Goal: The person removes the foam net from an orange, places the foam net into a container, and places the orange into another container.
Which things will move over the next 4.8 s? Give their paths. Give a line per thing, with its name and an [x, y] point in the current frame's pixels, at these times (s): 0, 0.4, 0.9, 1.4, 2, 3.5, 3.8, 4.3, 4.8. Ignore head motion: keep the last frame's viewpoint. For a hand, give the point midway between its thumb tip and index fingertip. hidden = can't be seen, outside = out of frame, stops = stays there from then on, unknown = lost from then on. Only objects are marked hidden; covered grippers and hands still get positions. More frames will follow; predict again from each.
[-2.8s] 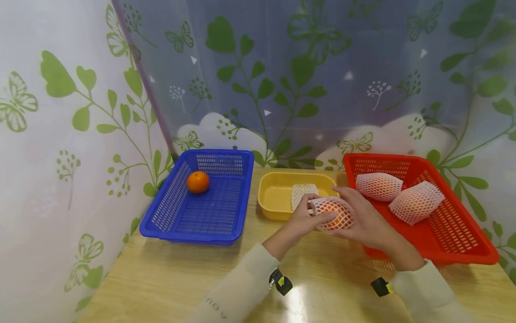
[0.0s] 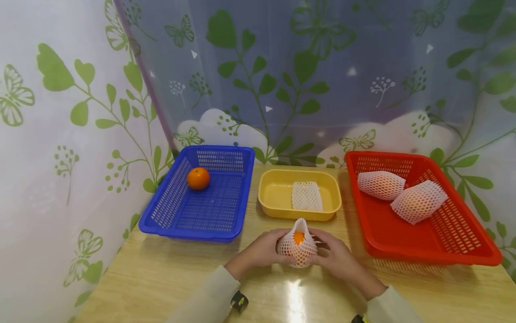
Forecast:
left hand: [296, 242] [296, 240] [295, 238] [296, 236] [294, 236] stops

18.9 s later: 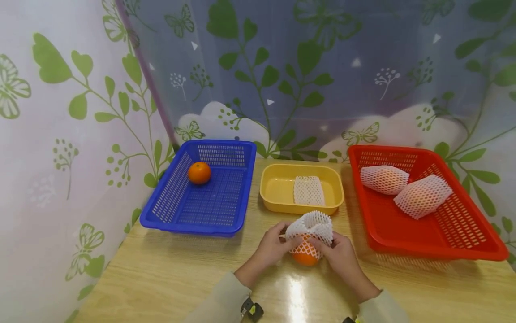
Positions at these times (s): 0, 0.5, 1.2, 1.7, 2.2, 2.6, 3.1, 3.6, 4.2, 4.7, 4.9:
white foam net: [310, 232] [312, 232] [312, 232] [312, 232] [314, 232] [314, 233] [310, 226] [315, 226] [320, 195] [317, 189] [314, 183]
left hand: [298, 229] [301, 232] [299, 233] [303, 231] [304, 235] [302, 234] [300, 228] [308, 235] [308, 239] stops
right hand: [308, 232] [310, 231] [309, 234] [308, 234] [310, 232] [313, 232] [311, 227] [316, 226] [318, 200] [315, 192] [312, 188]

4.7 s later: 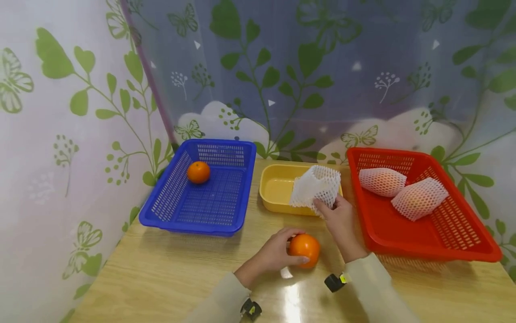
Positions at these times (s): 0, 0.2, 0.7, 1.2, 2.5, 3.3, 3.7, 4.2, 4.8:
large orange: [304, 251] [303, 251] [302, 251] [301, 252] [300, 253] [298, 252] [289, 250] [244, 233] [197, 192]
white foam net: [316, 189] [313, 184] [301, 181] [291, 183] stops
left hand: [305, 241] [305, 242] [302, 242] [300, 244] [298, 244] [301, 242] [292, 239] [250, 221] [202, 181]
right hand: [314, 193] [312, 189] [306, 184] [299, 179] [299, 190] [298, 186] [288, 184] [266, 186] [243, 200]

